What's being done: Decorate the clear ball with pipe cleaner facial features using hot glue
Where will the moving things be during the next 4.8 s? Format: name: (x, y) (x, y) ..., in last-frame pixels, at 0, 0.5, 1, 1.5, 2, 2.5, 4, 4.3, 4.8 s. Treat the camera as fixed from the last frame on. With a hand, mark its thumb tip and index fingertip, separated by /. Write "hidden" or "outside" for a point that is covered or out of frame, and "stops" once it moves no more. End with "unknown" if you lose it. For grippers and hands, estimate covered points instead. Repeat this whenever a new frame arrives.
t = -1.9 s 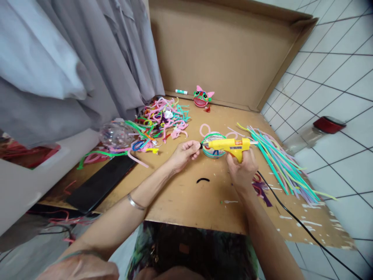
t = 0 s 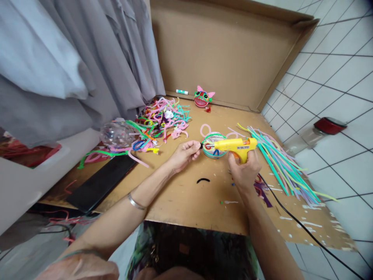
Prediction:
yellow hot glue gun: (237, 145) (234, 146) (270, 140) (251, 150) (250, 155) stops
short black pipe cleaner: (201, 146) (202, 148) (202, 146) (204, 150) (207, 154) (207, 154) (211, 158) stops
left hand: (203, 146)/(199, 151) (205, 146)/(200, 153) (203, 146)/(199, 151) (206, 150)/(202, 154) (208, 153)/(206, 156) (209, 153)/(207, 156) (212, 155)/(208, 160) (211, 161)/(209, 163) (208, 153)/(208, 160)
right hand: (232, 153)/(238, 152) (231, 154)/(236, 153) (253, 145)/(264, 147) (248, 153)/(255, 156) (220, 160)/(212, 148) (215, 163)/(207, 152) (216, 160)/(214, 164) stops

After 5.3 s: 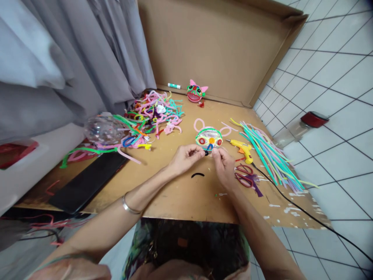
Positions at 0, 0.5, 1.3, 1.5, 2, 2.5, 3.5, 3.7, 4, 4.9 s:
short black pipe cleaner: (207, 153) (205, 153) (191, 155) (191, 154) (194, 158) (194, 164) hidden hidden hidden hidden
short black pipe cleaner: (198, 174) (198, 174) (195, 172) (199, 164) (199, 161) (201, 158) (204, 159) (202, 159) (207, 147) (211, 151)
left hand: (205, 154)/(202, 157) (203, 156)/(202, 160) (190, 157)/(195, 157) (188, 158)/(195, 157) (193, 158)/(194, 159) (199, 152)/(196, 157) (199, 164)/(199, 166) (200, 162)/(197, 165) (202, 152)/(198, 156) (207, 155)/(203, 154)
right hand: (213, 151)/(211, 159) (208, 154)/(205, 160) (200, 171)/(199, 174) (203, 166)/(199, 165) (203, 163)/(200, 163) (204, 159)/(202, 162) (207, 155)/(204, 160) (205, 156)/(203, 158) (211, 153)/(209, 148) (204, 157)/(203, 152)

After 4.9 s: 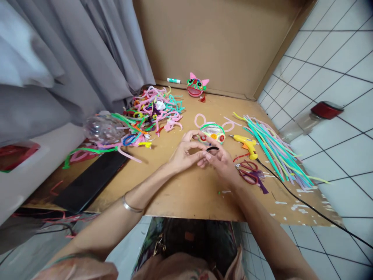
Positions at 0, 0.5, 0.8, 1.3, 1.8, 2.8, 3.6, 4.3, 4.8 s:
short black pipe cleaner: (212, 149) (209, 148) (206, 147) (206, 147) (207, 150) (207, 150) (206, 158) (207, 151) (207, 150)
left hand: (208, 152)/(204, 151) (204, 151)/(202, 155) (205, 147)/(201, 152) (203, 148)/(201, 150) (204, 154)/(201, 156) (205, 152)/(203, 154) (206, 158)/(204, 161) (209, 152)/(204, 156) (207, 151)/(204, 152)
right hand: (205, 155)/(204, 149) (215, 149)/(213, 148) (210, 151)/(209, 156) (212, 151)/(213, 157) (213, 153)/(213, 158) (211, 153)/(211, 159) (209, 158)/(211, 163) (208, 152)/(208, 158) (206, 153)/(204, 152)

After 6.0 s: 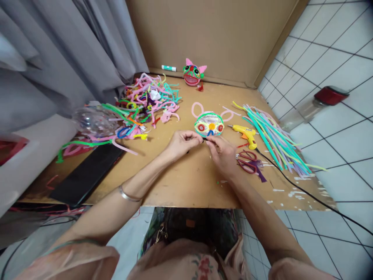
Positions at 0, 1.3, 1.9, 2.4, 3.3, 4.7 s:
left hand: (201, 141)/(201, 142) (206, 141)/(205, 145) (203, 140)/(204, 144) (204, 141)/(203, 151) (206, 145)/(202, 148) (206, 138)/(202, 146)

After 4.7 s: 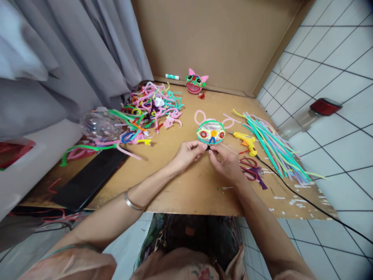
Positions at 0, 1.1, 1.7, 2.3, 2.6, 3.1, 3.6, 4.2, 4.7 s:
right hand: (211, 151)/(208, 152) (210, 149)/(206, 154) (207, 151)/(206, 157) (202, 149)/(205, 149) (204, 149)/(206, 150) (205, 150)/(205, 150) (206, 150)/(207, 149) (210, 150)/(208, 147) (210, 150)/(207, 151)

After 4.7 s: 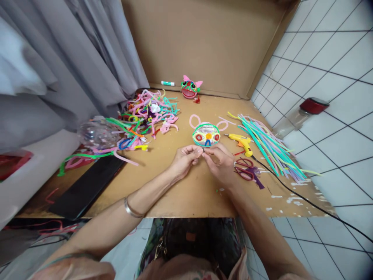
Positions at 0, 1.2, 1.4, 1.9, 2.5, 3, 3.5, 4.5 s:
yellow hot glue gun: (243, 142) (243, 142) (239, 139) (241, 138) (253, 113) (227, 130) (221, 133) (220, 133)
short black pipe cleaner: (203, 150) (204, 149) (197, 144) (195, 141) (194, 139) (188, 132) (191, 137) (192, 139)
left hand: (205, 150)/(201, 154) (205, 150)/(201, 155) (200, 144)/(196, 149) (197, 141)/(196, 147) (192, 137)/(192, 145) (191, 135)/(188, 140) (193, 137)/(190, 142) (193, 139)/(191, 144)
right hand: (205, 152)/(202, 154) (216, 149)/(213, 149) (234, 141)/(240, 140) (240, 141)/(247, 147) (241, 119)/(245, 127) (223, 138)/(229, 137) (220, 140)/(224, 136) (221, 139)/(224, 139)

